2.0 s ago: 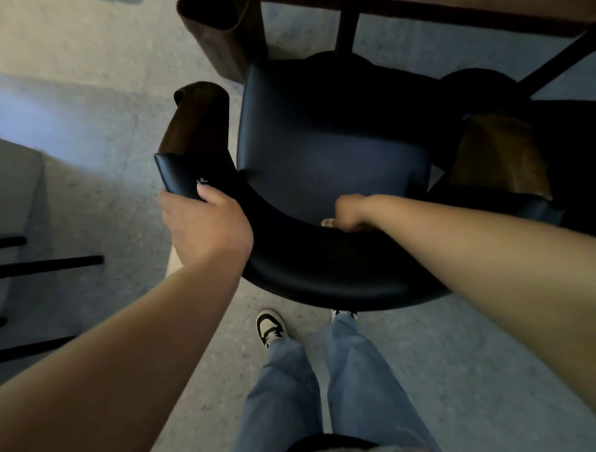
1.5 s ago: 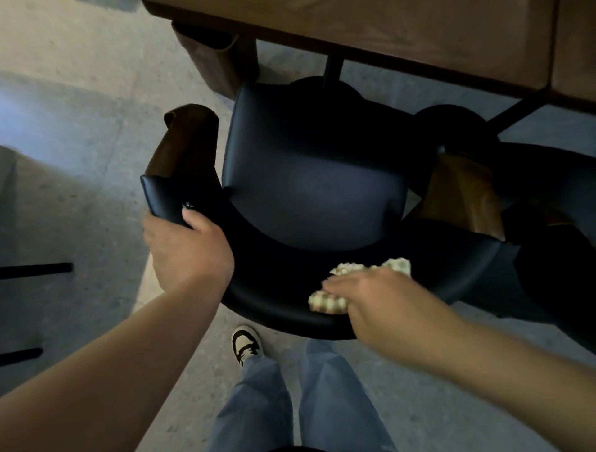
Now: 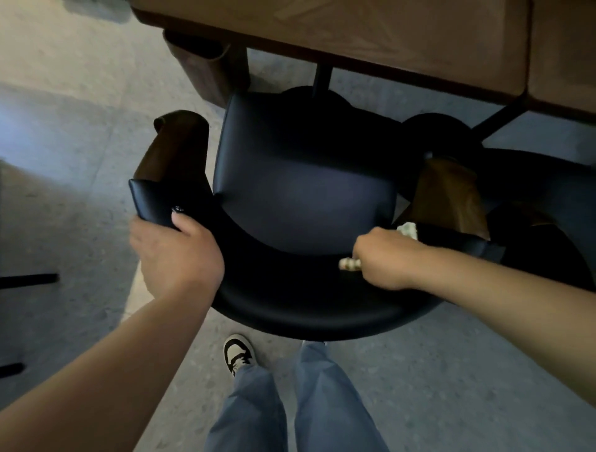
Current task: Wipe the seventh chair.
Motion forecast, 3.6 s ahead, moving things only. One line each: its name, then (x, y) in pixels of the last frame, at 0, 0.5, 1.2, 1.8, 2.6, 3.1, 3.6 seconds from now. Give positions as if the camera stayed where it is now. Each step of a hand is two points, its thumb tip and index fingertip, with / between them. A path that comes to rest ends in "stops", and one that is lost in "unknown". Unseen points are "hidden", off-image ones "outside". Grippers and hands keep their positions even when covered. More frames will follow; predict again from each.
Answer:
green checkered cloth: (359, 259) (355, 247) (359, 233) (446, 236) (407, 273) (532, 301) (491, 266)
black padded chair with wooden arms: (304, 228) (306, 230) (306, 233) (310, 230) (314, 219) stops
left hand: (170, 214)/(140, 215) (261, 228)/(265, 223) (254, 222)/(254, 226) (253, 223)/(251, 227) (281, 242)/(272, 236) (441, 265)/(444, 248) (464, 284)/(433, 273)
right hand: (367, 258)/(365, 264) (363, 247)/(357, 250) (367, 235)/(368, 231) (465, 249)/(426, 238) (410, 280)/(383, 256) (525, 311)/(575, 311) (475, 265)/(481, 262)

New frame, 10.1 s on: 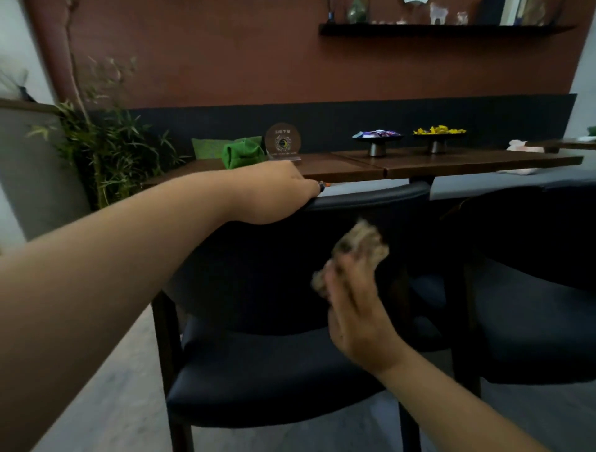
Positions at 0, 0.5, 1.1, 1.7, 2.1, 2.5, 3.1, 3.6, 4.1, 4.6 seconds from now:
green checkered cloth: (356, 252) (336, 247) (304, 231) (258, 211) (272, 324) (231, 250) (210, 248) (181, 229) (216, 303) (212, 310)
left hand: (312, 182)/(291, 205) (272, 203)/(284, 188) (184, 307)/(201, 290) (241, 331)/(241, 306) (232, 336)/(245, 316) (234, 333)/(240, 321) (234, 335)/(241, 323) (238, 334)/(243, 322) (236, 334)/(241, 321) (223, 324)/(227, 308)
right hand: (336, 282)/(334, 247) (328, 284)/(305, 269) (298, 272)/(278, 257) (254, 256)/(233, 243) (276, 354)/(273, 348) (228, 291)/(215, 278) (207, 289)/(197, 275) (179, 271)/(171, 257) (212, 341)/(210, 334) (208, 341)/(208, 334)

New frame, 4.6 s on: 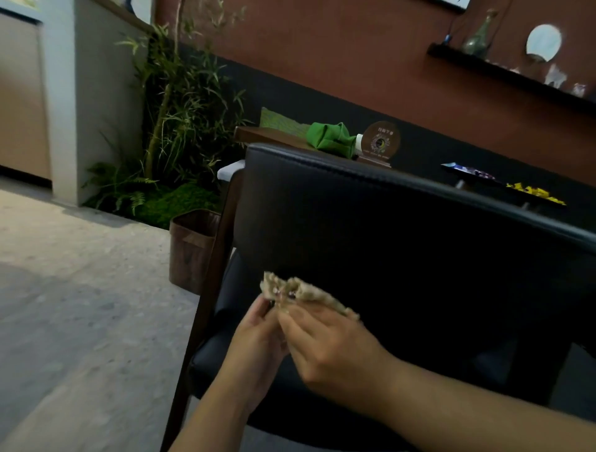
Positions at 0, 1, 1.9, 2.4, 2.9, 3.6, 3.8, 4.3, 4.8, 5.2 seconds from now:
green checkered cloth: (300, 294) (321, 109) (241, 220) (268, 133) (227, 217) (228, 260) (215, 296) (224, 240) (216, 231) (218, 337)
left hand: (295, 311)/(301, 295) (281, 311)/(285, 286) (288, 315)/(289, 299) (282, 309)/(285, 285) (149, 363)/(156, 343) (187, 397)/(210, 371) (182, 391)/(204, 365) (177, 403)/(208, 370) (166, 414)/(184, 376) (177, 392)/(172, 349)
right hand: (291, 328)/(284, 318) (293, 158)/(288, 133) (219, 257)/(211, 223) (223, 165)/(236, 148) (200, 239)/(203, 223) (230, 268)/(232, 251) (213, 304)/(218, 280) (186, 270)/(195, 263) (197, 254)/(196, 244) (204, 355)/(199, 326)

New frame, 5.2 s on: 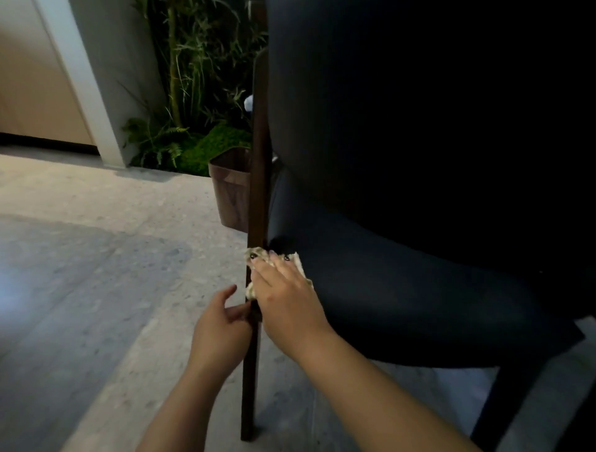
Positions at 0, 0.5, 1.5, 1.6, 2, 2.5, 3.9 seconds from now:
green checkered cloth: (276, 266) (345, 287) (572, 350) (562, 354) (424, 307) (283, 292) (569, 356)
left hand: (246, 320)/(233, 282) (274, 329)/(297, 264) (337, 350)/(377, 276) (339, 350)/(380, 275) (300, 320)/(326, 269) (212, 329)/(218, 273) (371, 286)/(379, 263)
right hand: (265, 285)/(254, 256) (348, 321)/(335, 287) (551, 368)/(571, 333) (534, 367)/(561, 347) (423, 326)/(415, 283) (256, 310)/(247, 288) (542, 357)/(536, 339)

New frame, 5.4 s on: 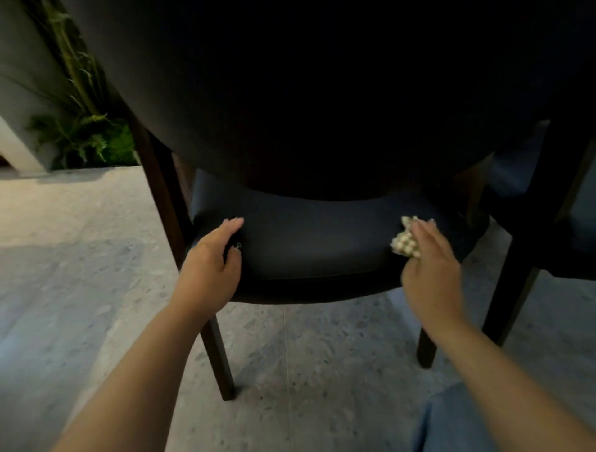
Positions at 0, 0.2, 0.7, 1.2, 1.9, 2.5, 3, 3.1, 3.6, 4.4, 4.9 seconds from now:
green checkered cloth: (407, 240) (252, 229) (271, 250) (424, 235) (280, 250) (121, 200) hidden hidden (360, 69) (466, 141) (570, 186)
black padded chair with wooden arms: (326, 177) (326, 177) (326, 177) (326, 177) (326, 177) (326, 177) (326, 177) (326, 177) (326, 177) (353, 189) (366, 254)
left hand: (233, 245)/(237, 213) (171, 230)/(179, 207) (195, 243)/(161, 211) (225, 250)/(178, 222) (168, 255)/(194, 257) (25, 205)/(95, 204) unknown
right hand: (420, 261)/(413, 222) (254, 246)/(243, 211) (271, 258)/(251, 234) (456, 255)/(416, 219) (272, 272)/(258, 238) (133, 213)/(97, 172) unknown

